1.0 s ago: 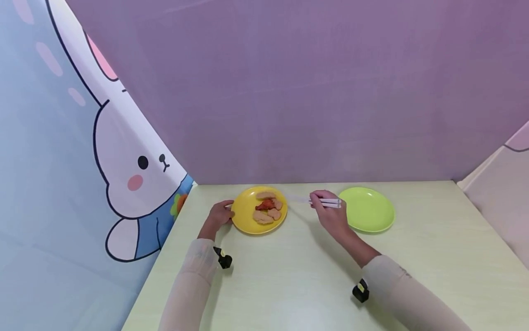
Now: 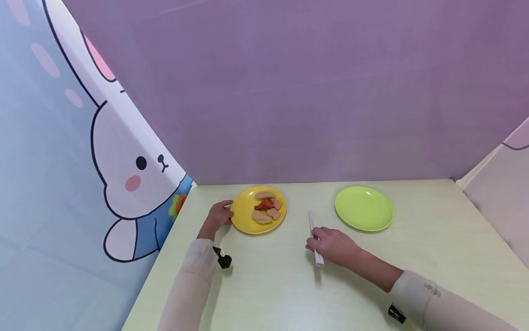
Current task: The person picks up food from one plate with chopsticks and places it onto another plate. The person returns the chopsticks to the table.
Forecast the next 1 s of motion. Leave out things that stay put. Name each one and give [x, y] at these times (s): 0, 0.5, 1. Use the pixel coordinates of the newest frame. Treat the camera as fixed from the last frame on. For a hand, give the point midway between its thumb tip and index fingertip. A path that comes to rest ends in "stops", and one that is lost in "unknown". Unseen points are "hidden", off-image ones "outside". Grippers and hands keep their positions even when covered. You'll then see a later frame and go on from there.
pair of white chopsticks: [315, 239] [318, 249] [319, 253]
right hand: [307, 245] [319, 254] [320, 258]

